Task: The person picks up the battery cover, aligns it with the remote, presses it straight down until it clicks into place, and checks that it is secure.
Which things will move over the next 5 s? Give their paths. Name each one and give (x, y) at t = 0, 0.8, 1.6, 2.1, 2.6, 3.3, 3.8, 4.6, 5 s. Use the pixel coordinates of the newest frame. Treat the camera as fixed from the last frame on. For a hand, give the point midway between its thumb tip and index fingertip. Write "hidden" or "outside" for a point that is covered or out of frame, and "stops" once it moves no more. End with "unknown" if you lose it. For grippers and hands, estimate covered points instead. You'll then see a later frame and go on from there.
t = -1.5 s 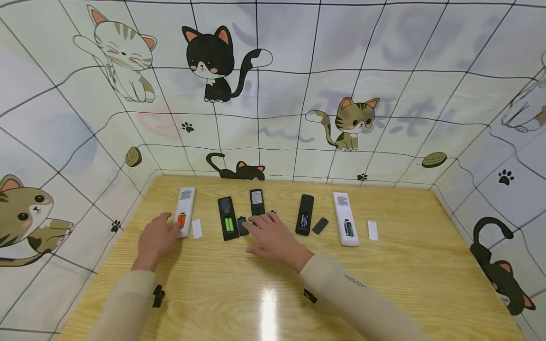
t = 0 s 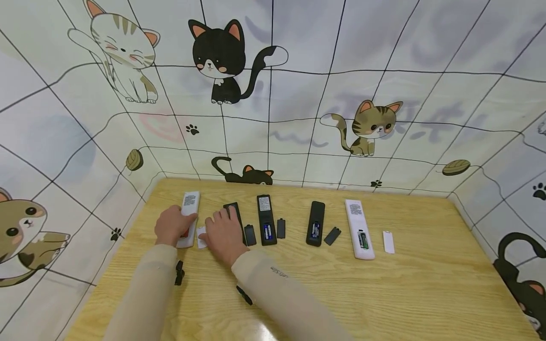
white remote with orange batteries: (189, 218) (179, 224) (189, 225) (234, 229) (282, 236) (296, 239) stops
white battery cover: (201, 238) (203, 240) (229, 249) (282, 250) (311, 258) (308, 261) (301, 262) (297, 263) (296, 262)
left hand: (191, 215) (182, 218) (192, 213) (237, 215) (284, 223) (299, 224) stops
right hand: (208, 230) (206, 235) (233, 242) (285, 242) (315, 251) (312, 255) (304, 256) (301, 252) (302, 251)

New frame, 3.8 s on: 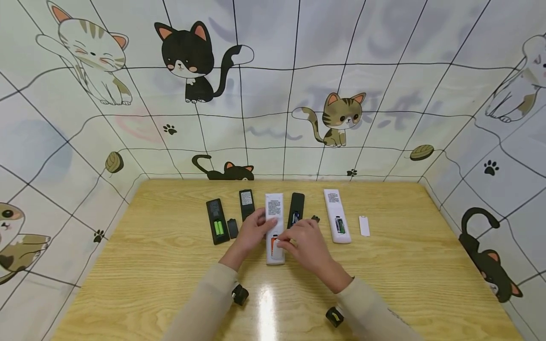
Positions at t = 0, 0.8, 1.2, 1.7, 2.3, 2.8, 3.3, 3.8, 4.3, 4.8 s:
right hand: (281, 243) (279, 240) (279, 239) (283, 231) (280, 233) stops

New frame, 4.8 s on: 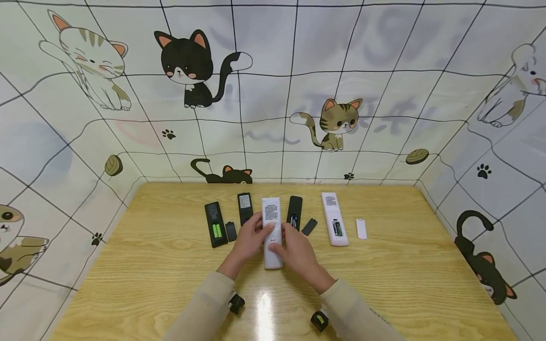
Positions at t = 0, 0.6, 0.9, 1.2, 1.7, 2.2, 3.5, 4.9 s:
white remote with orange batteries: (272, 233) (272, 234) (272, 235) (272, 237) (259, 236) (247, 234) (187, 230) (175, 236)
white battery cover: (273, 254) (272, 255) (272, 256) (272, 258) (259, 257) (247, 255) (183, 248) (168, 252)
left hand: (276, 218) (275, 218) (275, 220) (274, 222) (262, 220) (248, 220) (190, 212) (175, 223)
right hand: (277, 237) (277, 240) (278, 241) (277, 241) (278, 242) (280, 243) (289, 250) (275, 255)

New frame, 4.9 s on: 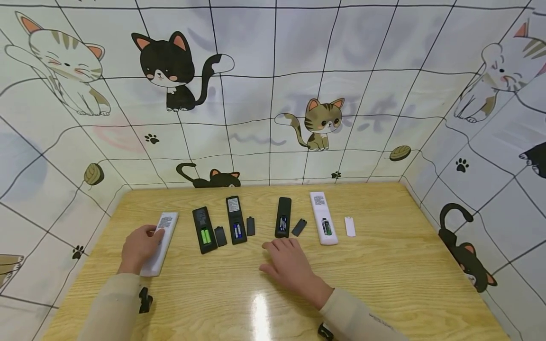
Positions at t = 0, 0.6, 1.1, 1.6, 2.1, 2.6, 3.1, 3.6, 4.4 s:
black battery cover: (220, 237) (220, 237) (220, 237) (220, 237) (220, 236) (219, 237) (220, 237) (221, 238) (229, 253)
left hand: (161, 229) (156, 222) (179, 213) (198, 215) (200, 217) (202, 219) (204, 223) (208, 225) (211, 222)
right hand: (265, 257) (246, 263) (234, 258) (228, 247) (224, 236) (221, 234) (222, 236) (223, 237) (230, 248)

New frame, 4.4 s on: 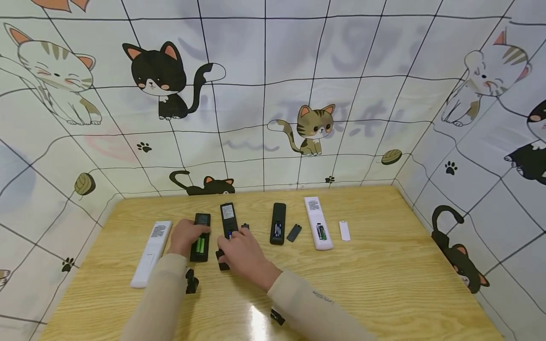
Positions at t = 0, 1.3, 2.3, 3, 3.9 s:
black remote with green batteries: (200, 237) (218, 236) (256, 248) stops
black battery cover: (223, 260) (253, 254) (260, 262) (258, 266) (258, 266)
left hand: (205, 229) (221, 221) (259, 233) stops
right hand: (224, 255) (255, 249) (263, 256) stops

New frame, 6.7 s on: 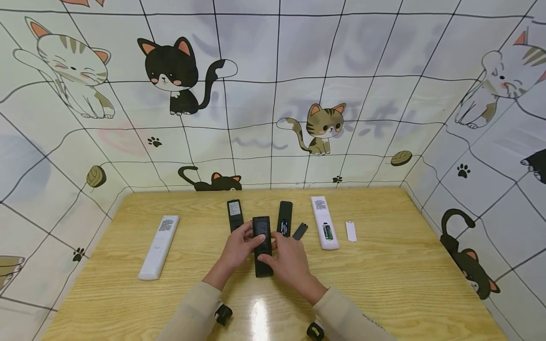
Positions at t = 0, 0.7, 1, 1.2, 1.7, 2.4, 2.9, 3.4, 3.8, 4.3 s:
black remote with green batteries: (263, 246) (263, 246) (263, 246) (263, 246) (264, 247) (260, 246) (246, 245) (220, 241) (199, 240) (189, 244)
black battery cover: (264, 263) (264, 263) (264, 263) (264, 263) (264, 264) (261, 263) (246, 261) (219, 257) (198, 255) (187, 259)
left hand: (266, 230) (266, 229) (266, 229) (266, 229) (267, 230) (264, 229) (249, 226) (219, 221) (201, 220) (193, 225)
right hand: (268, 245) (268, 246) (268, 246) (268, 246) (269, 247) (267, 246) (252, 243) (238, 249) (236, 257) (242, 265)

